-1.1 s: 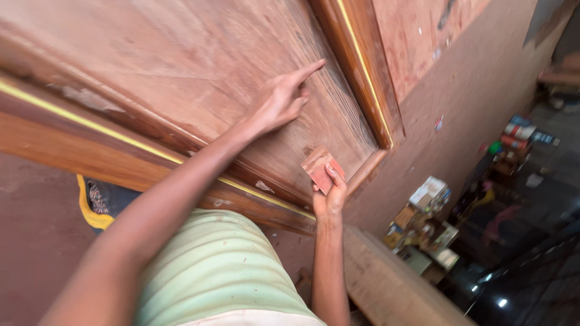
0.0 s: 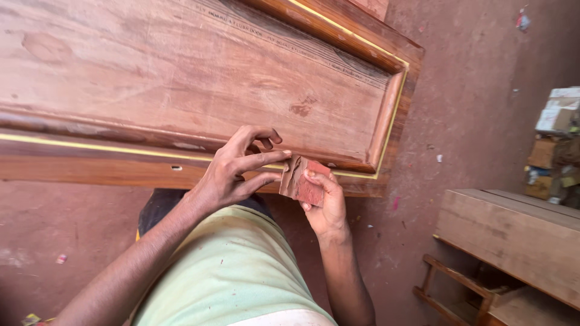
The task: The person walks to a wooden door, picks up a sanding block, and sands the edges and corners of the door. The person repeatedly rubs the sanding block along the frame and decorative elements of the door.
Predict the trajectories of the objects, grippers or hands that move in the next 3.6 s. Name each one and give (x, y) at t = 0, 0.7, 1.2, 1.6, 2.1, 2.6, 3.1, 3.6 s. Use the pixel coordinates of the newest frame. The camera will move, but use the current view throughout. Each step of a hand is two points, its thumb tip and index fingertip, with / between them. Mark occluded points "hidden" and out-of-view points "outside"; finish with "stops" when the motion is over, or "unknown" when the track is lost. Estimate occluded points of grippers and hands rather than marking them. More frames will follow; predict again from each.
reddish-brown sanding block: (304, 180) (381, 166) (406, 170) (401, 171) (396, 161) (391, 166) (388, 176) (394, 201)
left hand: (280, 179)/(289, 152) (311, 117)/(295, 79) (322, 52)/(291, 32) (326, 51)/(295, 30) (323, 55)/(297, 32) (335, 66)/(316, 40) (352, 112)/(353, 93) (358, 122)/(364, 110)
right hand: (313, 171)/(310, 164) (389, 163)/(386, 154) (412, 167)/(407, 162) (404, 166)/(399, 164) (398, 156)/(393, 154) (393, 160)/(388, 159) (391, 172)/(387, 170) (397, 197)/(394, 195)

